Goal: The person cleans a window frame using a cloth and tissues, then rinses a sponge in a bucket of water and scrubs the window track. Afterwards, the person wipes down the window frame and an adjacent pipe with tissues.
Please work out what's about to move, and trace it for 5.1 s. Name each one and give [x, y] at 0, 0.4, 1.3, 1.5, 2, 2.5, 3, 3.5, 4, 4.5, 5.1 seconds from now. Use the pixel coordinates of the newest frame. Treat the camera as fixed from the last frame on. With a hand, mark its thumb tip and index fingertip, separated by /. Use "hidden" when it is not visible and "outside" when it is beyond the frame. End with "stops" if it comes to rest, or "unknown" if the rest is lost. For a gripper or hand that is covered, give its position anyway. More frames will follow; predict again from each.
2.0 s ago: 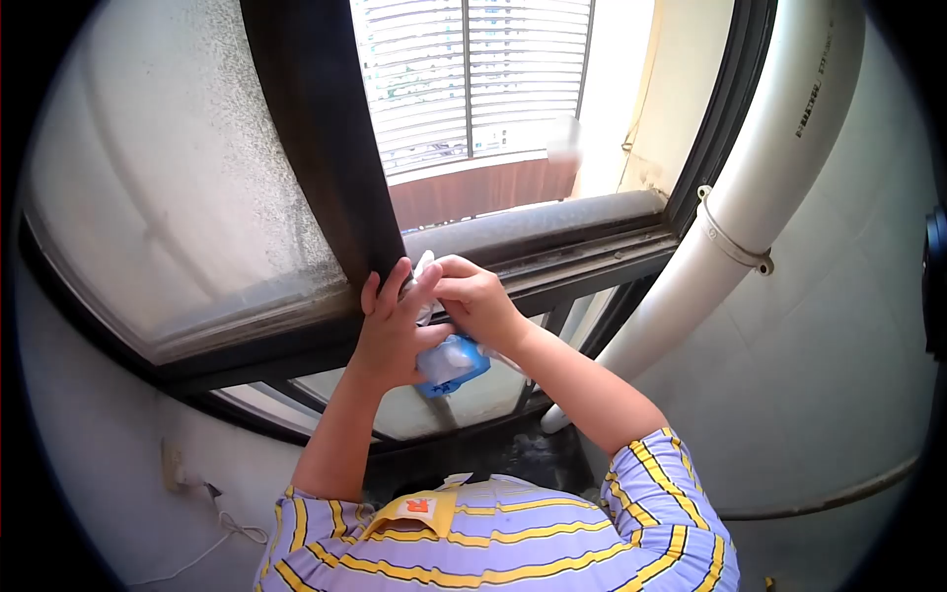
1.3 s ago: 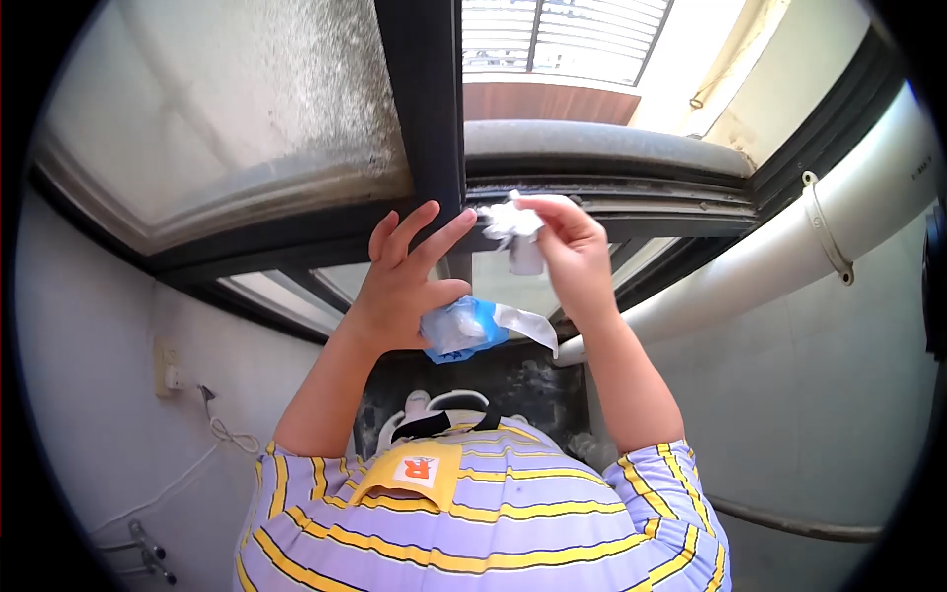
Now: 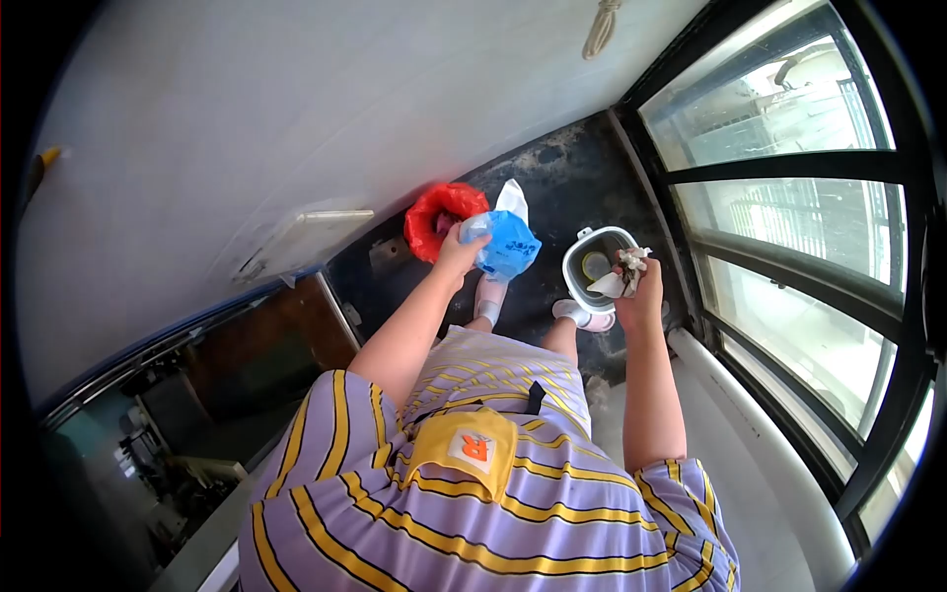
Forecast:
blue tissue pack: [502, 244] [488, 237] [405, 393] [389, 394] [389, 394] hidden hidden hidden hidden hidden hidden
crumpled white tissue: [621, 272] [559, 261] hidden hidden [401, 276] hidden hidden hidden hidden hidden hidden
round gray sponge with yellow edge: hidden hidden hidden hidden hidden [596, 259] [596, 259] [593, 260] [587, 253] [598, 260] [613, 270]
left hand: [491, 236]/[477, 224] [447, 238]/[438, 227] [374, 445]/[382, 444] [379, 442]/[385, 442] [351, 273]/[385, 271] [562, 236]/[564, 251] [588, 248]/[606, 251] [510, 193]/[502, 187] [567, 256]/[579, 246] [590, 258]/[585, 260] [611, 256]/[608, 253]
right hand: [647, 249]/[631, 253] [572, 229]/[574, 224] [369, 428]/[369, 412] [379, 430]/[379, 423] [392, 242]/[385, 242] [572, 283]/[585, 263] [590, 270]/[594, 253] [596, 268]/[594, 255] [590, 261]/[588, 247] [599, 280]/[598, 273] [617, 268]/[615, 266]

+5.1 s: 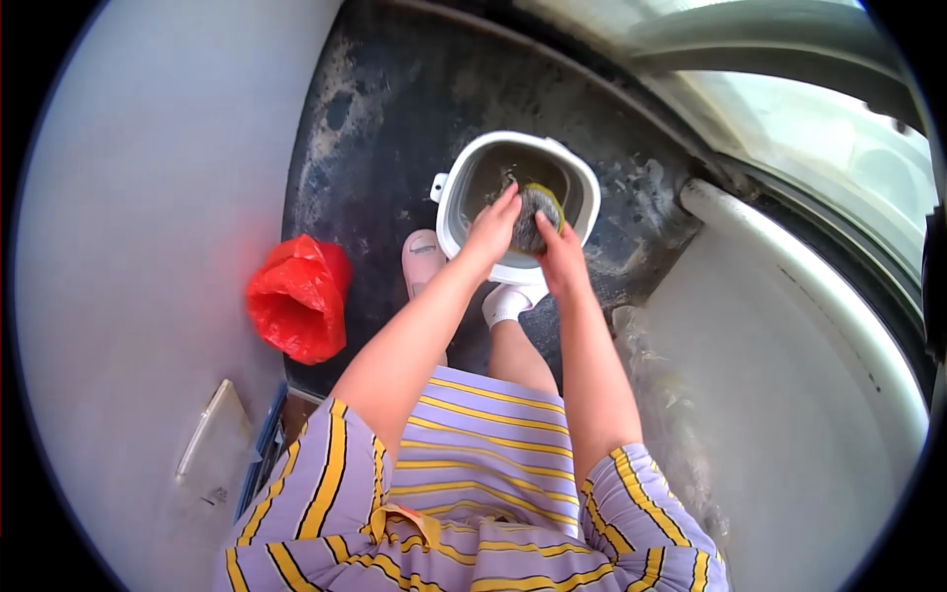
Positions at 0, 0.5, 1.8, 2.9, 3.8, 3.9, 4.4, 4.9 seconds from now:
round gray sponge with yellow edge: [536, 216] [669, 349] hidden hidden hidden hidden hidden hidden
left hand: [514, 200]/[510, 188] [658, 385]/[663, 298] unknown
right hand: [539, 215]/[533, 207] [689, 351]/[674, 320] unknown

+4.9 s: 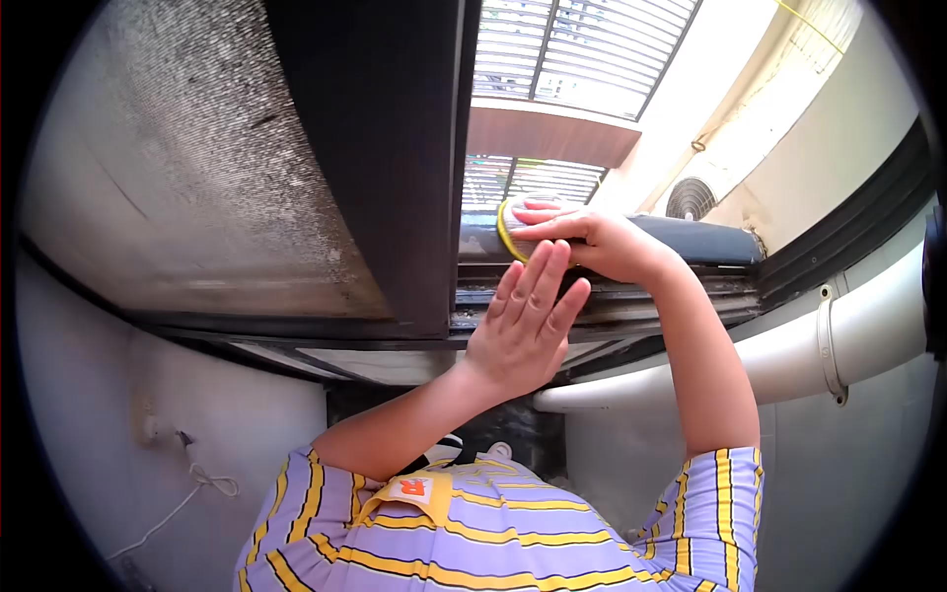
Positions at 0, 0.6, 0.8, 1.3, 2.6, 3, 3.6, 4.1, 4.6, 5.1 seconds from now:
round gray sponge with yellow edge: [533, 226] [462, 225] [423, 220] [399, 228] [696, 236] [606, 240] [664, 233] [741, 243] [666, 295] [504, 302]
left hand: [557, 322]/[582, 272] [546, 302]/[529, 226] [538, 302]/[507, 221] [548, 301]/[522, 218] [549, 307]/[542, 240] [550, 306]/[538, 239] [554, 306]/[542, 238] [554, 304]/[538, 238] [514, 373]/[525, 325] [480, 381]/[483, 332]
right hand: [551, 258]/[515, 231] [498, 255]/[464, 246] [460, 254]/[416, 241] [426, 247]/[381, 252] [688, 245]/[682, 219] [591, 257]/[587, 225] [648, 235]/[648, 215] [745, 240]/[739, 233] [679, 314]/[672, 294] [486, 347]/[483, 328]

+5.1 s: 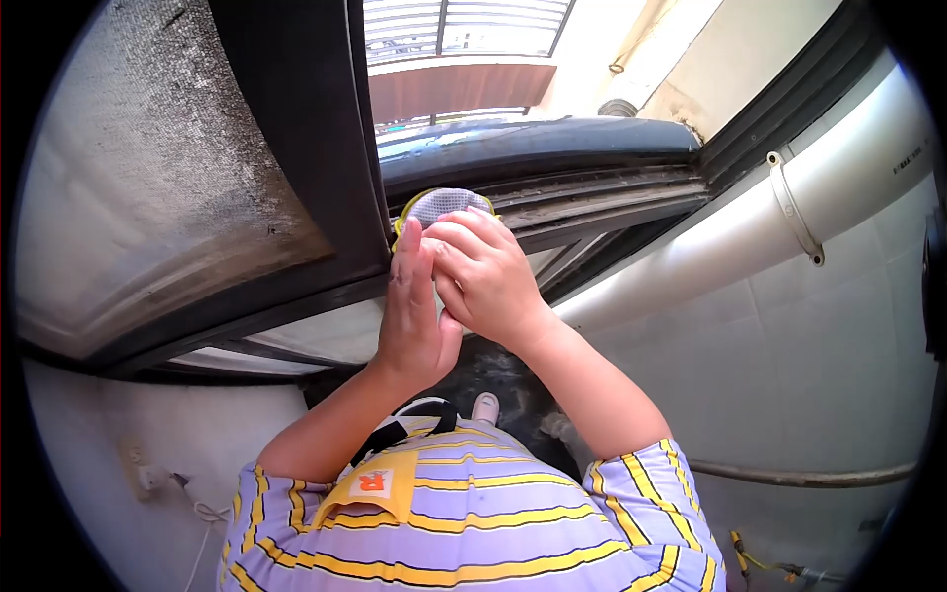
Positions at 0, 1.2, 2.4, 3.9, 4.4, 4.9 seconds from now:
round gray sponge with yellow edge: [442, 215] [587, 201] [511, 221] [440, 226] [636, 191] [551, 205]
left hand: [439, 307]/[426, 241] [453, 304]/[471, 230] [436, 279]/[462, 230] [408, 263]/[404, 263] [616, 212]/[606, 209] [522, 232]/[517, 230]
right hand: [435, 266]/[427, 247] [578, 241]/[572, 206] [503, 257]/[492, 239] [454, 255]/[454, 249] [640, 215]/[641, 207] [563, 236]/[563, 224]

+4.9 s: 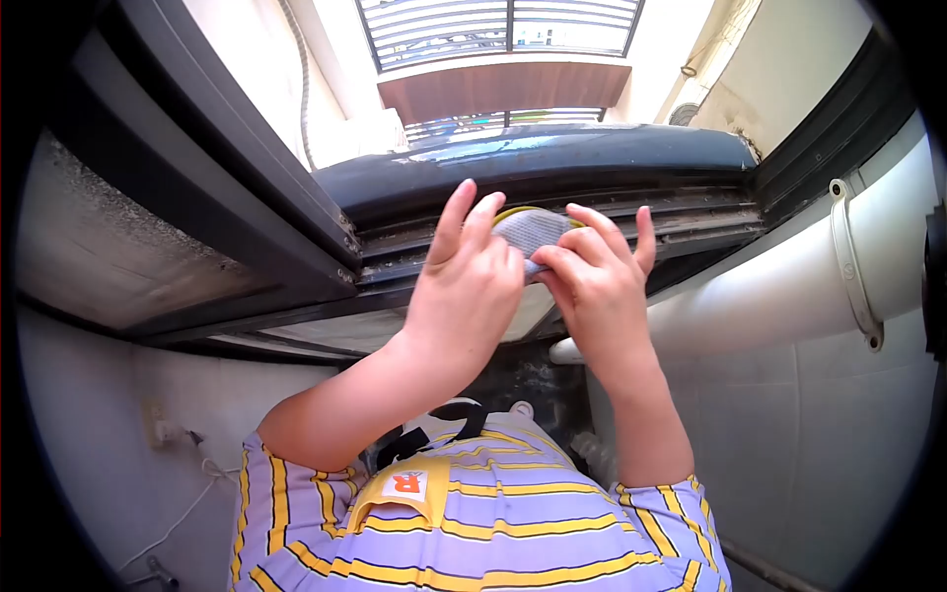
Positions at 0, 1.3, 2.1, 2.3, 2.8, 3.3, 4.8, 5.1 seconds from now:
round gray sponge with yellow edge: [533, 237] [607, 228] [411, 241] [459, 227] [507, 250] [578, 284] [447, 420] [448, 419]
left hand: [493, 267]/[487, 265] [576, 248]/[569, 244] [389, 259]/[385, 256] [443, 241]/[436, 238] [649, 219]/[645, 223] [570, 288]/[552, 269] [444, 439]/[447, 426] [454, 430]/[453, 423]
right hand: [546, 274]/[543, 262] [615, 263]/[617, 252] [444, 254]/[436, 254] [495, 236]/[480, 238] [681, 214]/[672, 213] [607, 266]/[590, 254] [461, 433]/[457, 426] [461, 429]/[458, 421]

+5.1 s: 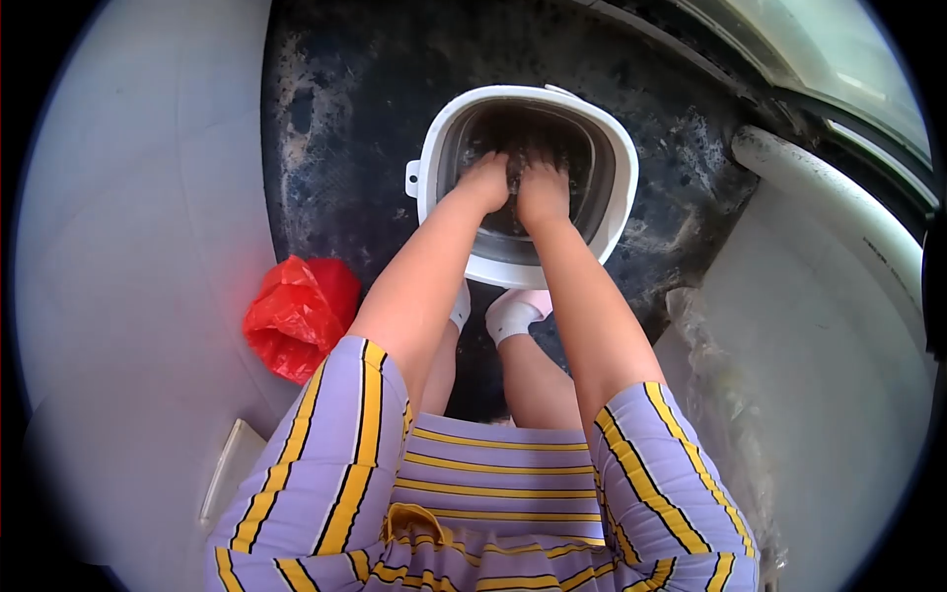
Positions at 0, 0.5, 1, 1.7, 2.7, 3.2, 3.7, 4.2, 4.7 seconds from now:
round gray sponge with yellow edge: [514, 146] [514, 140] [512, 163] [508, 160] outside hidden hidden hidden hidden
left hand: [504, 176]/[505, 156] [511, 135]/[496, 119] [493, 128]/[526, 148] [502, 157]/[498, 140] unknown
right hand: [525, 179]/[521, 155] [533, 147]/[531, 130] [496, 165]/[517, 151] [523, 170]/[524, 164] unknown

